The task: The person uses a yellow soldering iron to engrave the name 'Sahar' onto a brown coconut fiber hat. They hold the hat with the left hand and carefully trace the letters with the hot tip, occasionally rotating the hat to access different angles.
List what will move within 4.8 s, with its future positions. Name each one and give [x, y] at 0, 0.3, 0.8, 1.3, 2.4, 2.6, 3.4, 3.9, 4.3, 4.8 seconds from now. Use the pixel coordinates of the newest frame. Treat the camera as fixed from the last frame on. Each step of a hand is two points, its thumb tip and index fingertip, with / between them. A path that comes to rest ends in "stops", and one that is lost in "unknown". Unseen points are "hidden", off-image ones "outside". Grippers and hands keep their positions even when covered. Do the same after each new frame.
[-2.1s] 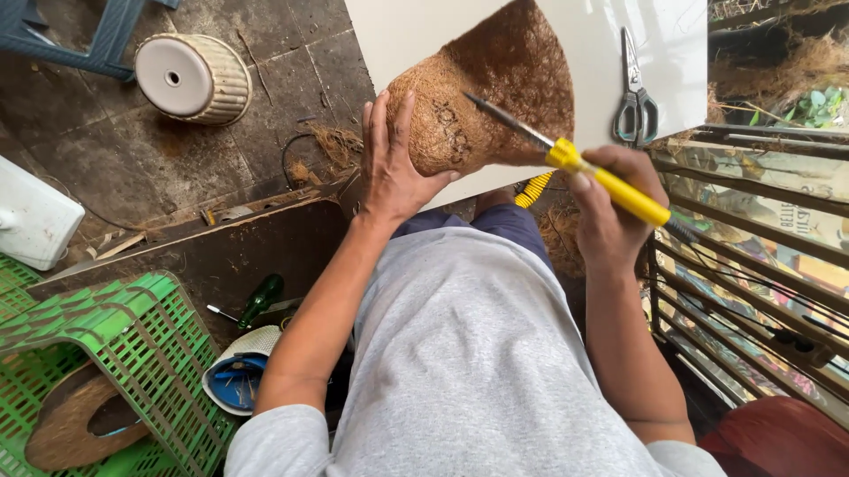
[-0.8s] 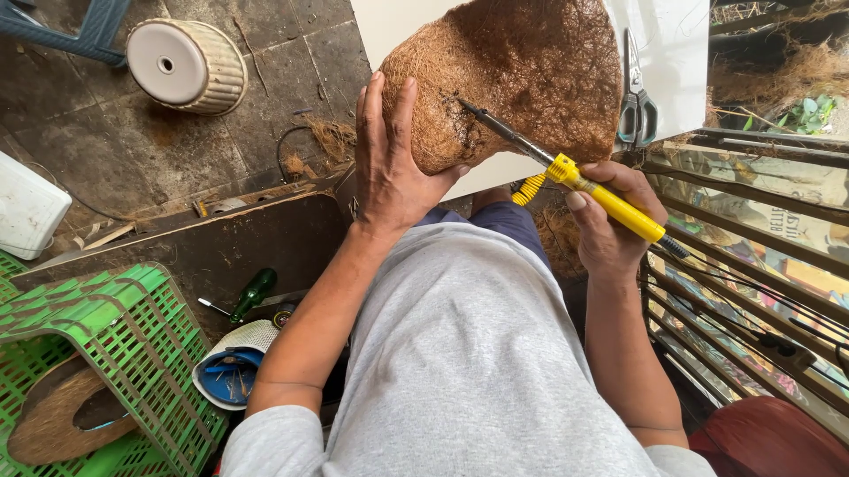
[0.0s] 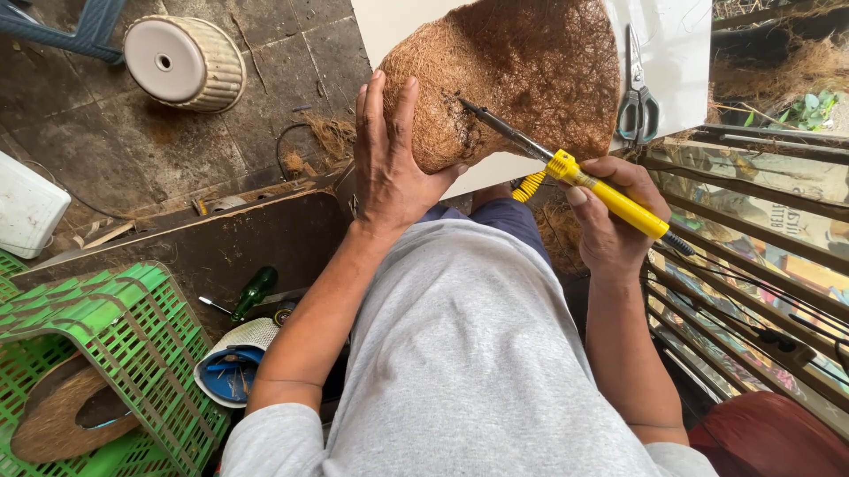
brown coconut fiber cap: [494, 85] [496, 85] [495, 83] [489, 77] [486, 75] [490, 74] [532, 148] [537, 144] [534, 142] [522, 102]
yellow soldering iron: [568, 170] [570, 168] [567, 168] [590, 179] [706, 102] [729, 114] [733, 94] [602, 60] [598, 55] [643, 36]
left hand: [471, 166]/[407, 85] [472, 164]/[410, 84] [470, 165]/[411, 83] [467, 161]/[405, 78] [502, 170]/[451, 132] [507, 109]/[445, 82] [550, 120]/[501, 65] [513, 104]/[470, 87] [443, 176]/[465, 166] [520, 152]/[516, 117]
right hand: [576, 190]/[594, 167] [577, 186]/[597, 166] [573, 186]/[595, 166] [600, 196]/[619, 177] [744, 114]/[736, 98] [760, 125]/[752, 112] [766, 99]/[754, 86] [632, 58]/[620, 51] [626, 53]/[619, 45] [666, 42]/[668, 36]

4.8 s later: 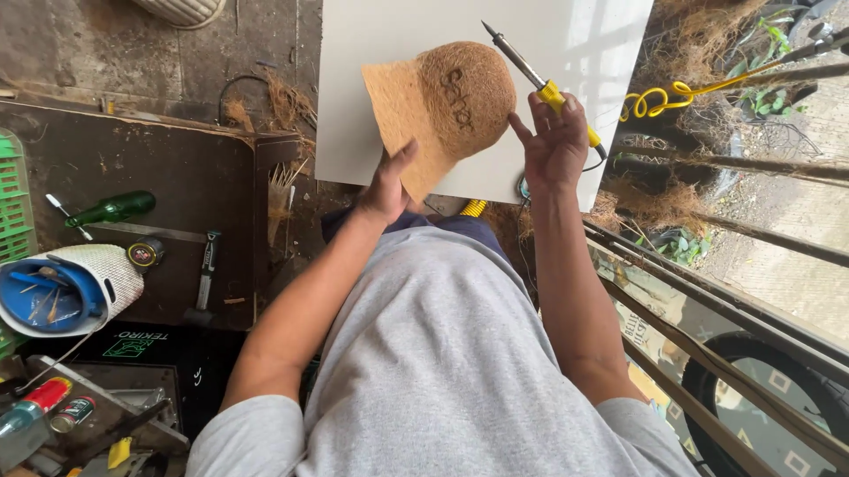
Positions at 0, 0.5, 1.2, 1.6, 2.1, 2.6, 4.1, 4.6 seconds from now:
brown coconut fiber cap: [442, 111] [432, 123] [422, 142] [425, 145] stops
yellow soldering iron: [549, 94] [593, 177] [568, 211] [566, 209] [581, 209] [573, 207] stops
left hand: [415, 143]/[431, 121] [372, 137]/[419, 106] [367, 163]/[412, 129] [364, 163]/[412, 131] [363, 191]/[412, 144] [365, 194]/[396, 190] [331, 189]/[359, 167] [364, 196]/[400, 171]
right hand: [564, 106]/[568, 104] [617, 194]/[622, 173] [582, 231]/[595, 210] [581, 230]/[593, 210] [596, 226]/[607, 207] [587, 224]/[599, 203] [586, 218]/[592, 196] [587, 217]/[593, 196]

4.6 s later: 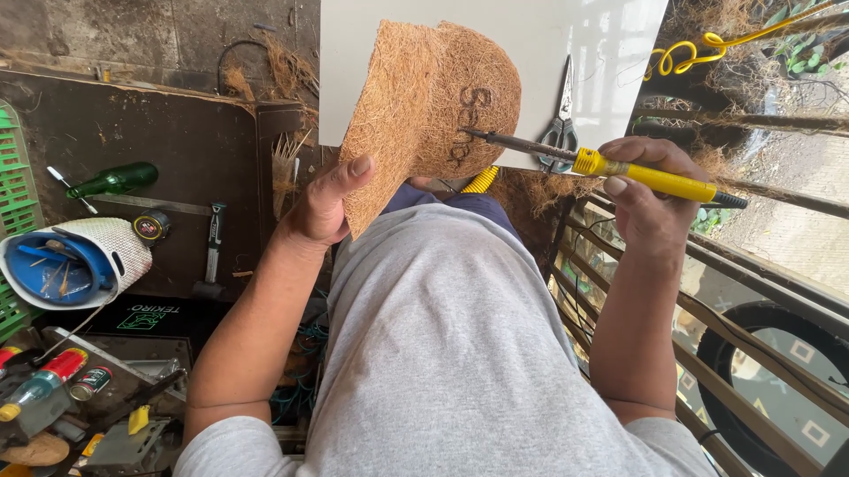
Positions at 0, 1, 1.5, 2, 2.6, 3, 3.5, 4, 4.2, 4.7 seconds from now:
left hand: [370, 158]/[407, 132] [370, 160]/[409, 143] [373, 163]/[371, 189] [371, 161]/[355, 191] [368, 161]/[396, 165] [366, 163]/[384, 182] [370, 162]/[391, 176] [369, 157]/[402, 158] [371, 158]/[374, 182] [372, 156]/[380, 181]

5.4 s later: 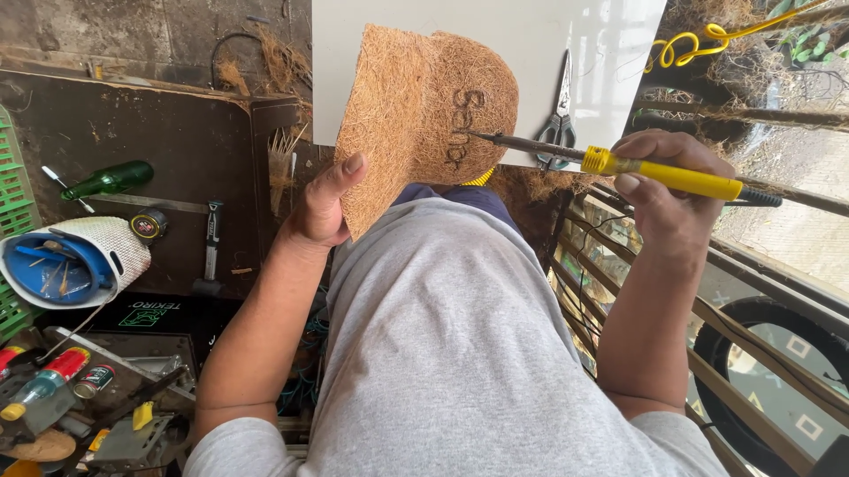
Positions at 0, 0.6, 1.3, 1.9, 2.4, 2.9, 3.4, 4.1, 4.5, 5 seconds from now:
brown coconut fiber cap: [426, 113] [429, 108] [429, 107] [403, 72] [401, 61] [414, 78] [380, 63] [330, 31] [332, 41] [304, 71]
yellow soldering iron: [601, 162] [600, 157] [593, 153] [606, 87] outside [484, 19] [503, 141] [445, 148] [450, 142] [470, 138]
left hand: [359, 161]/[360, 185] [365, 157]/[380, 177] [369, 156]/[404, 136] [401, 147]/[412, 114] [336, 109]/[404, 83] [365, 58]/[394, 73] [362, 48]/[378, 67] [306, 18]/[345, 39] [287, 42]/[315, 56] [250, 22]/[301, 23]
right hand: [620, 175]/[628, 153] [618, 171]/[627, 155] [605, 166]/[617, 148] [628, 102]/[623, 87] [505, 6]/[507, 4] [500, 31]/[504, 24] [506, 162]/[528, 145] [441, 171]/[469, 161] [455, 172]/[477, 161] [481, 157]/[504, 140]

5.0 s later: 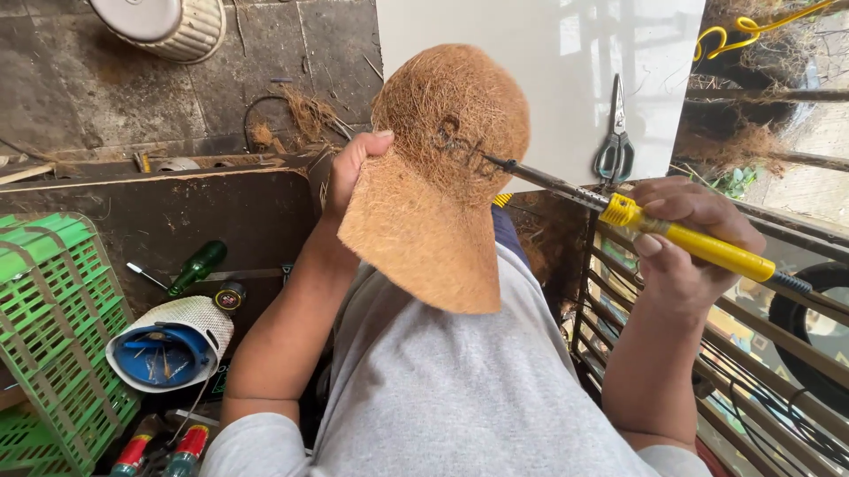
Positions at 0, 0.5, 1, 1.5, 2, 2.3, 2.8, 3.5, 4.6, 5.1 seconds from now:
yellow soldering iron: [624, 213] [601, 213] [591, 213] [587, 216] [581, 219] [581, 218] [585, 218] [586, 216] [586, 216] [610, 222]
left hand: [392, 139]/[434, 130] [386, 138]/[394, 154] [387, 139]/[432, 138] [386, 141]/[432, 139] [386, 140]/[423, 141] [385, 140]/[427, 139] [386, 138]/[426, 133] [386, 138]/[417, 146] [391, 143]/[426, 147] [388, 141]/[428, 145]
right hand: [640, 230]/[662, 213] [616, 234]/[637, 217] [605, 235]/[627, 216] [597, 236]/[616, 217] [588, 239]/[609, 220] [588, 238]/[609, 218] [593, 239]/[613, 218] [592, 238]/[614, 217] [594, 240]/[613, 217] [624, 247]/[644, 224]

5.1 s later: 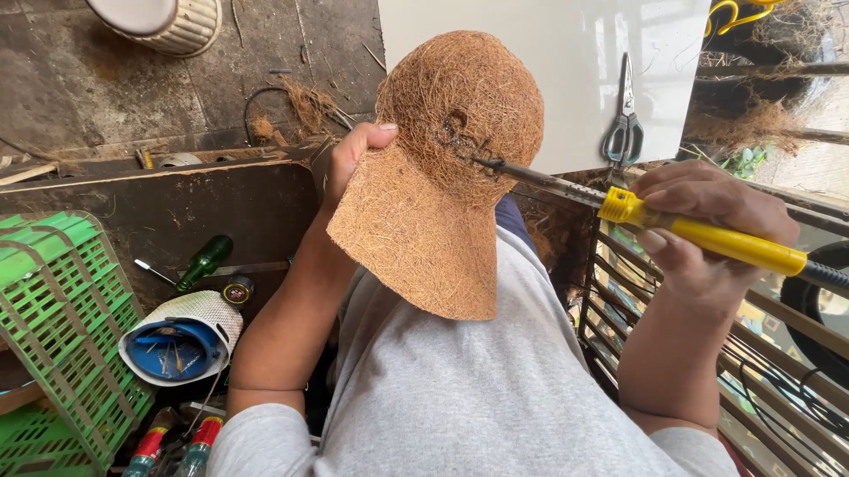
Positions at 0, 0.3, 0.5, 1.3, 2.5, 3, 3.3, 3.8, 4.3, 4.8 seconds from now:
brown coconut fiber cap: [442, 167] [438, 174] [435, 174] [437, 179] [439, 182] [450, 124] [465, 116] [464, 113] [464, 109] [458, 108]
yellow soldering iron: [624, 207] [614, 209] [612, 208] [612, 209] [627, 204] [637, 203] [571, 210] [574, 207] [572, 202] [563, 198]
left hand: [393, 130]/[434, 133] [394, 132]/[427, 147] [393, 131]/[430, 144] [395, 135]/[436, 141] [399, 132]/[401, 146] [395, 144]/[436, 141] [441, 143]/[431, 131] [410, 147]/[405, 139] [410, 145]/[408, 133] [416, 139]/[408, 126]
right hand: [638, 231]/[658, 207] [628, 231]/[645, 209] [624, 233]/[642, 208] [626, 235]/[645, 212] [646, 228]/[658, 202] [655, 231]/[683, 211] [565, 238]/[594, 220] [569, 233]/[597, 219] [570, 226]/[598, 211] [560, 221]/[589, 207]

